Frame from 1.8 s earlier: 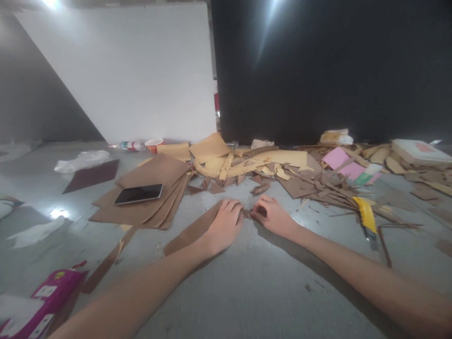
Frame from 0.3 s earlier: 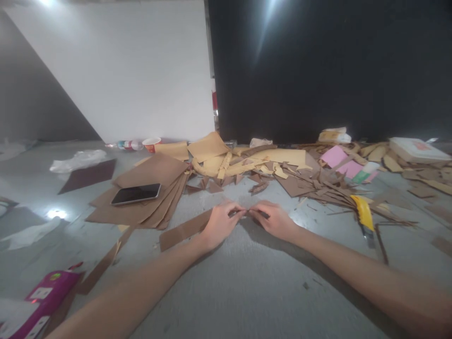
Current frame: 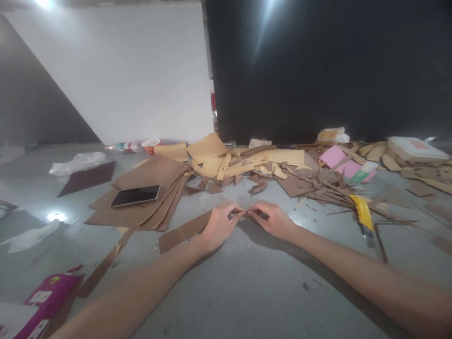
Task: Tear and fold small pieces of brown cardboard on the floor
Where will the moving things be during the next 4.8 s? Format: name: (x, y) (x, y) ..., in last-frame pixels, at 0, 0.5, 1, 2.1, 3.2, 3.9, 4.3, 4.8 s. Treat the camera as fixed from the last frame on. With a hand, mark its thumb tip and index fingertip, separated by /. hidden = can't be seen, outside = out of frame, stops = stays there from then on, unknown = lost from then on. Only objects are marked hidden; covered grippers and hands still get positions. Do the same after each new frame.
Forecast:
left hand: (244, 213)/(245, 215) (243, 212)/(245, 215) (241, 210)/(243, 210) (237, 221)/(247, 220) (238, 222)/(248, 216) (238, 223)/(249, 216) (242, 225)/(250, 216) (244, 226)/(249, 220)
right hand: (249, 213)/(249, 218) (249, 214)/(247, 219) (250, 211)/(248, 215) (250, 211)/(250, 216) (249, 208)/(255, 213) (255, 209)/(263, 225) (252, 212)/(263, 228) (255, 202)/(256, 211)

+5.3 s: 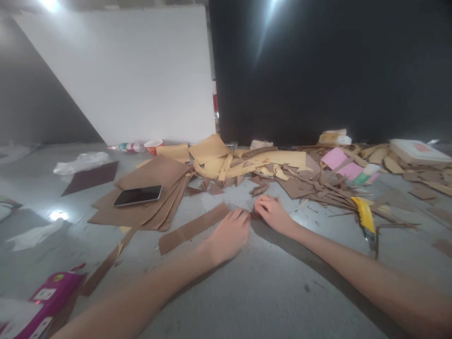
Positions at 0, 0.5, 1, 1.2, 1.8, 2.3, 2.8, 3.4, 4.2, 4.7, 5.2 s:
small folded brown cardboard piece: (253, 213) (253, 212) (251, 210) (250, 211) (251, 212) (250, 214) (248, 214) (245, 212) stops
left hand: (247, 229)/(250, 225) (251, 228)/(253, 221) (249, 226)/(253, 216) (249, 227)/(253, 217) (247, 226)/(252, 217) (244, 223)/(253, 217) (241, 222)/(251, 217) (241, 216)/(246, 207) (247, 212)/(244, 225) stops
right hand: (256, 204)/(259, 215) (256, 204)/(259, 215) (253, 209)/(256, 213) (252, 209)/(255, 212) (253, 214)/(258, 220) (257, 221)/(256, 224) (253, 217)/(254, 222) (251, 213)/(251, 217) (248, 213)/(256, 224) (253, 210)/(249, 211) (252, 211)/(248, 215)

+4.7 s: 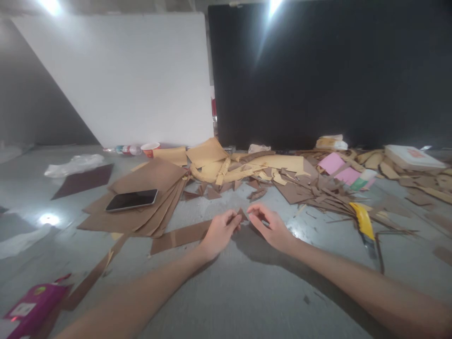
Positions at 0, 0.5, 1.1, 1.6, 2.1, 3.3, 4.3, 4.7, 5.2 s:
left hand: (243, 215)/(239, 228) (243, 218)/(240, 228) (237, 207)/(240, 210) (239, 209)/(243, 217) (239, 209)/(239, 210) (239, 209)/(239, 214) (244, 215)/(244, 217) (245, 217)/(246, 220) (247, 222)/(247, 231)
right hand: (250, 216)/(247, 216) (249, 217)/(245, 221) (248, 223)/(236, 215) (248, 223)/(236, 217) (249, 224)/(237, 216) (253, 217)/(246, 216) (247, 219)/(250, 226) stops

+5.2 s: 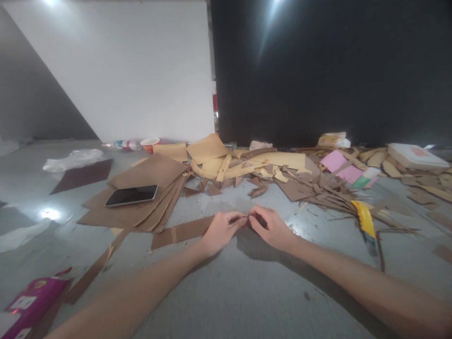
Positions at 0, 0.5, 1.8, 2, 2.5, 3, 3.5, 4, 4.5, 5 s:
small folded brown cardboard piece: (247, 218) (248, 214) (251, 187) (245, 190) stops
small brown cardboard scrap: (258, 191) (258, 191) (250, 199) (247, 203) (244, 214) (248, 219) (249, 218) (247, 210) stops
left hand: (247, 218)/(248, 228) (249, 220)/(247, 228) (244, 216)/(246, 226) (238, 211)/(242, 215) (229, 216)/(244, 205) (241, 219)/(251, 217) (245, 221)/(249, 220) (240, 213)/(247, 212) stops
right hand: (250, 218)/(252, 226) (251, 211)/(256, 221) (255, 202)/(252, 204) (256, 202)/(254, 204) (254, 210)/(251, 213) (258, 204)/(258, 206) (257, 204)/(257, 205) (260, 202)/(259, 204) (256, 208)/(254, 208) (256, 210)/(247, 207)

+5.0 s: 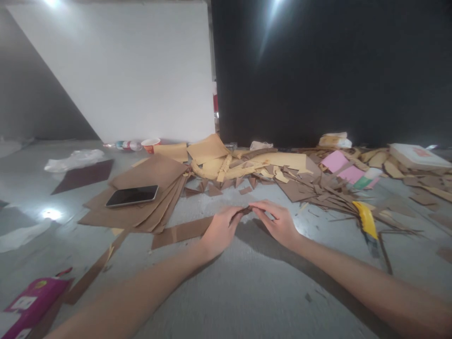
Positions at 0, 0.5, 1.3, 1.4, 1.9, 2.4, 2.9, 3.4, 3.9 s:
left hand: (241, 213)/(249, 211) (241, 213)/(248, 212) (243, 211)/(247, 215) (243, 211)/(247, 214) (242, 211)/(247, 200) (242, 210)/(246, 201) (242, 211)/(247, 203) (243, 213)/(246, 208) (245, 217)/(247, 208)
right hand: (257, 210)/(248, 207) (257, 210)/(247, 208) (257, 208)/(251, 206) (256, 209)/(250, 204) (255, 210)/(248, 198) (254, 210)/(253, 208) (254, 211)/(251, 209) (254, 212)/(251, 214) (252, 214)/(250, 214)

